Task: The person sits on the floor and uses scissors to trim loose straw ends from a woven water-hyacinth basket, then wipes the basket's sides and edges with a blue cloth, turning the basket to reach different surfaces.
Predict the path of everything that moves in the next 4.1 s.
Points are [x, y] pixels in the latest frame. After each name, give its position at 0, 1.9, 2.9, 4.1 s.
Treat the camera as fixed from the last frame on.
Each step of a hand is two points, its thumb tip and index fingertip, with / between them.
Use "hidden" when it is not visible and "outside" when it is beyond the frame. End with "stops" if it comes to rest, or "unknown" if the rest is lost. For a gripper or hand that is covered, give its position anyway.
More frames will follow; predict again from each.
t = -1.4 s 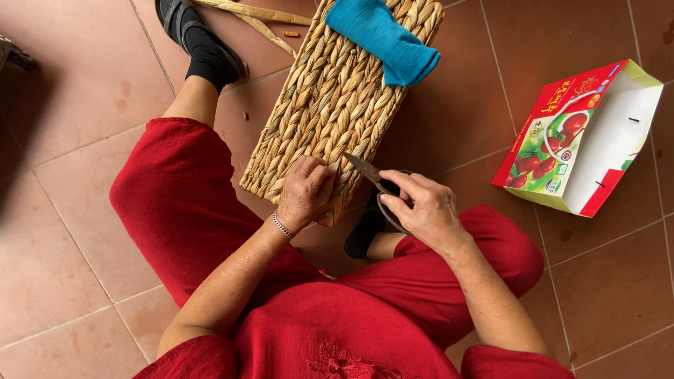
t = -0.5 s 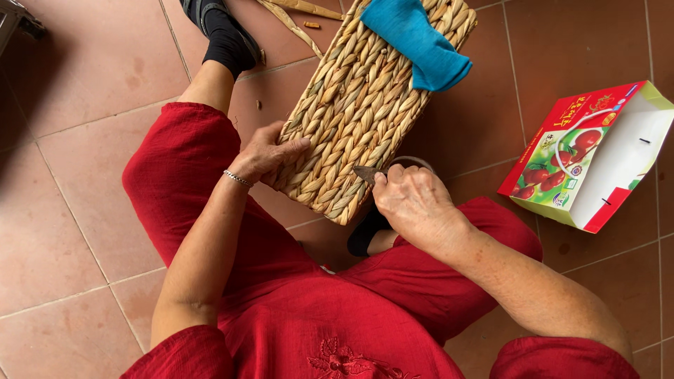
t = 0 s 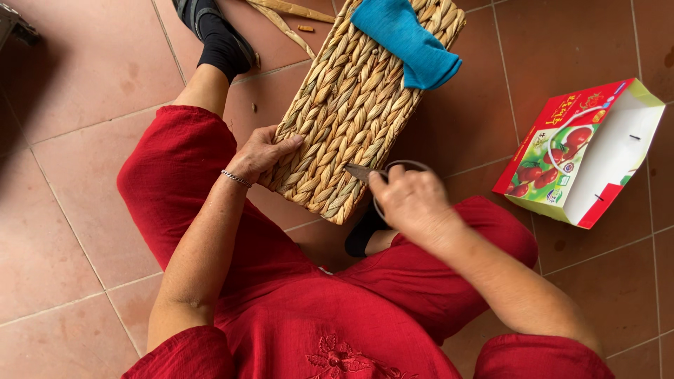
metal scissors: [381, 179] [436, 179] stops
blue cloth: [408, 42] [385, 45] [352, 144] [438, 20]
left hand: [296, 135]/[301, 136] [293, 125]/[304, 130] [282, 125]/[293, 128] [276, 125]/[291, 131]
right hand: [390, 193]/[379, 172] [414, 52]/[422, 60] [365, 190]/[371, 144] [428, 65]/[446, 23]

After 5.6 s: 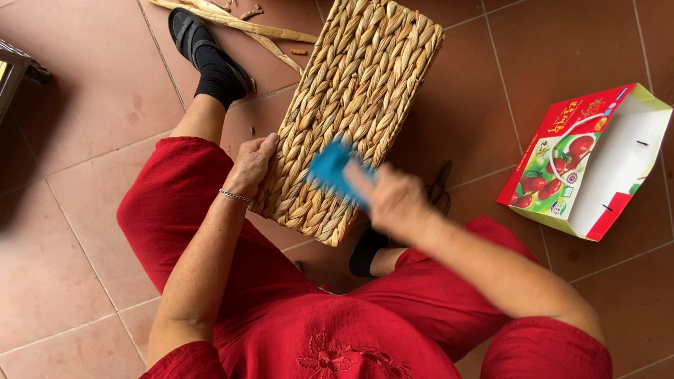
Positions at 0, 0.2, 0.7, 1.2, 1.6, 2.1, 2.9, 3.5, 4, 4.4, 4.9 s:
woven water-hyacinth basket: [345, 118] [345, 120] [344, 116] [352, 124] [351, 144] [316, 119] [302, 154] [295, 169] [300, 191] [297, 179] [300, 180]
blue cloth: [339, 174] [333, 263] [396, 120] [328, 223] [519, 3] [358, 171] [249, 281] [248, 312] [288, 185] [263, 318] [296, 172]
left hand: [274, 134]/[284, 144] [272, 133]/[284, 142] [302, 109]/[305, 110] [341, 38]/[341, 61] [330, 69]/[332, 93] [241, 179]/[252, 192] [217, 213]/[242, 224] [220, 221]/[242, 204] [267, 184]/[269, 177] [266, 187]/[268, 173] [242, 148]/[267, 158]
right hand: [373, 194]/[352, 167] [363, 252]/[330, 251] [411, 129]/[404, 101] [365, 221]/[332, 210] [511, 37]/[546, 2] [372, 220]/[381, 160] [295, 286]/[267, 272] [290, 310]/[258, 299] [330, 189]/[302, 182] [304, 316]/[278, 306] [325, 193]/[310, 178]

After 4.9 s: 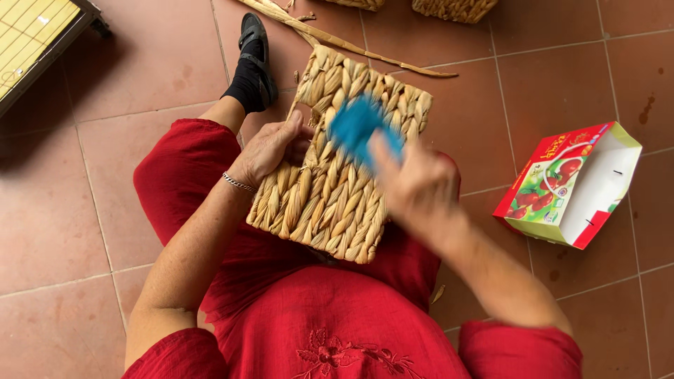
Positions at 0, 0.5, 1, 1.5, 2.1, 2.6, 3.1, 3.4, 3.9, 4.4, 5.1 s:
woven water-hyacinth basket: [340, 158] [340, 152] [342, 154] [346, 144] [336, 148] [340, 138] [336, 152] [345, 138] [341, 151] [363, 106] [346, 118]
blue cloth: [363, 131] [387, 64] [331, 104] [338, 229] [310, 234] [317, 166] [373, 34] [321, 214] [420, 68] [434, 120] [395, 67]
left hand: [299, 119]/[313, 135] [300, 112]/[320, 133] [291, 103]/[323, 126] [290, 106]/[319, 126] [284, 107]/[311, 123] [293, 87]/[321, 104] [293, 87]/[325, 108] [297, 85]/[328, 110] [310, 39]/[322, 77] [311, 99]/[321, 118] [269, 142]/[276, 160]
right hand: [382, 155]/[377, 136] [395, 92]/[409, 68] [357, 123]/[357, 96] [372, 238]/[358, 220] [351, 239]/[328, 220] [350, 184]/[332, 158] [378, 71]/[385, 33] [367, 222]/[336, 200] [432, 69]/[433, 60] [441, 135]/[454, 112] [395, 93]/[394, 78]

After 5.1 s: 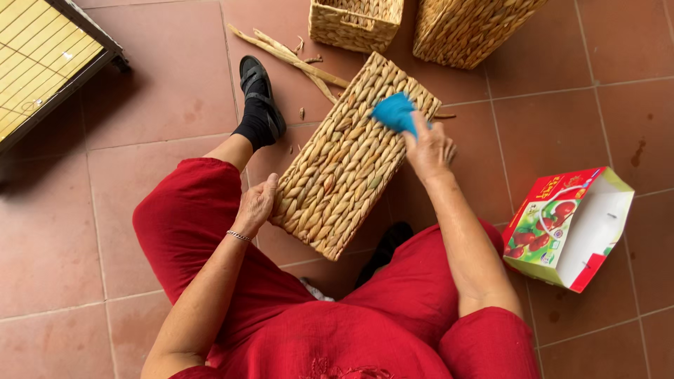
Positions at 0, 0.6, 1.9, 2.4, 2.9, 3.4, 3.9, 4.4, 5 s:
blue cloth: [397, 114] [375, 120] [377, 109] [323, 257] [337, 160] [399, 73] [343, 189] [311, 264] [342, 207]
right hand: [397, 138]/[396, 124] [389, 136]/[386, 129] [393, 123]/[390, 116] [350, 245]/[331, 234] [358, 185]/[354, 168] [393, 91]/[397, 82] [382, 189]/[367, 180] [345, 253]/[325, 247] [374, 218]/[352, 198]

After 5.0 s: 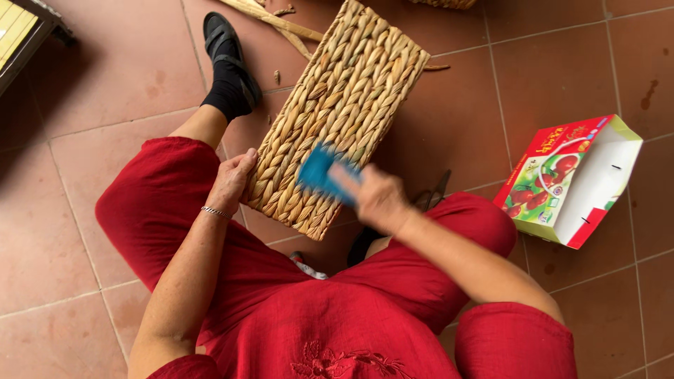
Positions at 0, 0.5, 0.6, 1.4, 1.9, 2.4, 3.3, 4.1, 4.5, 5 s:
blue cloth: [327, 175] [406, 47] [383, 67] [324, 82] [382, 61] [302, 208] [336, 56] [387, 82] [303, 230] [376, 97]
left hand: [252, 150]/[263, 160] [251, 152]/[262, 160] [251, 152]/[263, 160] [256, 148]/[269, 160] [257, 145]/[272, 162] [254, 145]/[269, 159] [246, 146]/[270, 161] [250, 144]/[265, 156] [248, 147]/[260, 158] [288, 151]/[285, 148]
right hand: [362, 184]/[337, 165] [387, 76]/[411, 40] [368, 102]/[387, 64] [334, 105]/[334, 98] [382, 93]/[378, 68] [328, 205]/[313, 200] [345, 80]/[362, 84] [387, 116]/[389, 86] [334, 223]/[310, 218] [380, 130]/[388, 96]

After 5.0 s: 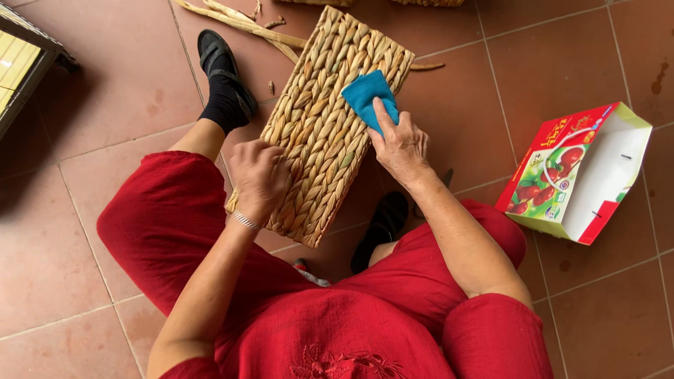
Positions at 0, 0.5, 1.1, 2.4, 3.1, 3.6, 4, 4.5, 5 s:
woven water-hyacinth basket: [321, 126] [320, 124] [321, 133] [362, 136] [316, 165] [326, 134] [321, 126] [319, 109] [321, 108]
blue cloth: [370, 99] [366, 98] [301, 209] [494, 61] [324, 160] [371, 54] [297, 131] [259, 215] [273, 150]
left hand: [284, 158]/[281, 155] [332, 139]/[326, 136] [273, 84]/[267, 84] [342, 65]/[347, 90] [231, 157]/[251, 171] [243, 145]/[264, 165] [259, 152]/[267, 150] [227, 131]/[255, 151] [239, 135]/[260, 142]
right hand: [376, 132]/[381, 98] [368, 136]/[373, 101] [333, 208]/[310, 196] [491, 74]/[506, 44] [350, 175]/[336, 150] [380, 97]/[381, 57] [339, 142]/[320, 132] [305, 214]/[273, 203] [313, 166]/[292, 146]

